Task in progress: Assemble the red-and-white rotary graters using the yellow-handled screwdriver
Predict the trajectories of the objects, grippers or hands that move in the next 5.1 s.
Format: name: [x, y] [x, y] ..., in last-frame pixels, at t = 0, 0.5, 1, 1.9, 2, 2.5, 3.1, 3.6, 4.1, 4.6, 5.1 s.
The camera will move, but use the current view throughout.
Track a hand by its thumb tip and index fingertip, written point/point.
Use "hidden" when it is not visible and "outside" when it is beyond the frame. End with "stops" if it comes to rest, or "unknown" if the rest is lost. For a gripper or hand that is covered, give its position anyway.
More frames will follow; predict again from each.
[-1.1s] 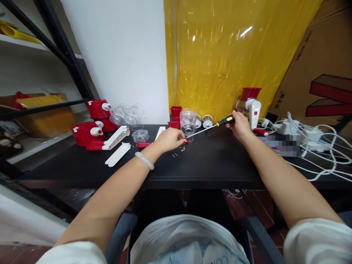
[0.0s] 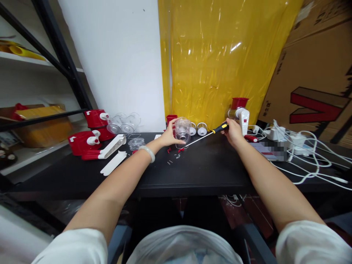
yellow-and-black screwdriver: [210, 133] [210, 133] [222, 126] [220, 128] [219, 128] [216, 130] [215, 131] [212, 131] stops
clear plastic grater housing: [182, 131] [184, 130] [172, 129] [174, 133] [174, 133] [177, 136] stops
left hand: [185, 143]/[179, 118] [187, 144]/[179, 121] [171, 137]/[172, 115] [170, 141]/[177, 120] [170, 141]/[177, 120] [171, 143]/[179, 123] stops
right hand: [226, 117]/[226, 123] [227, 116]/[227, 122] [241, 112]/[238, 119] [238, 114]/[237, 121] [238, 114]/[236, 121] [235, 115]/[233, 122] [233, 116]/[232, 122] [231, 118]/[228, 123] [227, 118]/[226, 123] [230, 122]/[225, 123] [226, 118]/[226, 124]

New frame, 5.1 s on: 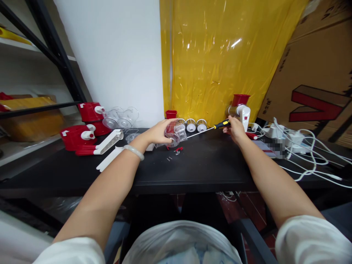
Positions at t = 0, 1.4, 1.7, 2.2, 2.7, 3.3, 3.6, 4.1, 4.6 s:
left hand: [171, 141]/[179, 120] [172, 141]/[180, 120] [172, 141]/[179, 120] [171, 142]/[179, 121] [171, 142]/[180, 121] [172, 142]/[179, 121] [171, 143]/[180, 123] [172, 145]/[181, 125] [174, 145]/[181, 128]
right hand: [228, 115]/[227, 121] [232, 117]/[226, 122] [226, 118]/[225, 122] [228, 120]/[224, 122] [225, 117]/[226, 123] [225, 121]/[223, 122] [227, 121]/[223, 124] [225, 121]/[222, 125] [225, 124]/[222, 124]

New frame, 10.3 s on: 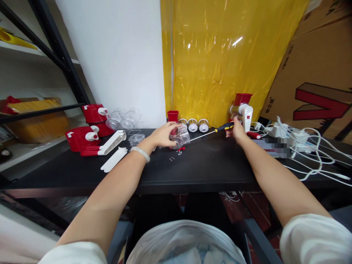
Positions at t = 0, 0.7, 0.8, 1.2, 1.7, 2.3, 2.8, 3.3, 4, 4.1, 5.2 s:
right hand: [234, 117]/[227, 125] [226, 121]/[227, 128] [228, 121]/[225, 127] [228, 125]/[224, 125] [228, 119]/[225, 126] [227, 119]/[227, 124] [228, 123]/[224, 123] [228, 119]/[227, 126] [231, 116]/[229, 123] [234, 116]/[230, 123] [232, 121]/[224, 122]

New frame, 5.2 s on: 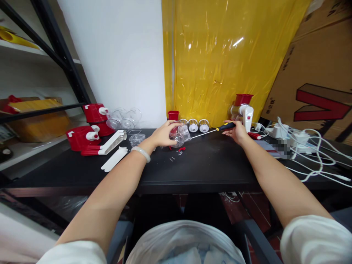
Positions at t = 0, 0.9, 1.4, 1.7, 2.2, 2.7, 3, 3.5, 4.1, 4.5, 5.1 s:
right hand: [233, 121]/[225, 122] [232, 122]/[223, 126] [227, 122]/[227, 129] [228, 125]/[225, 130] [226, 127]/[223, 128] [230, 124]/[224, 128] [228, 126]/[223, 127] [229, 124]/[225, 131] [228, 120]/[226, 128] [227, 124]/[224, 126] [226, 126]/[224, 125]

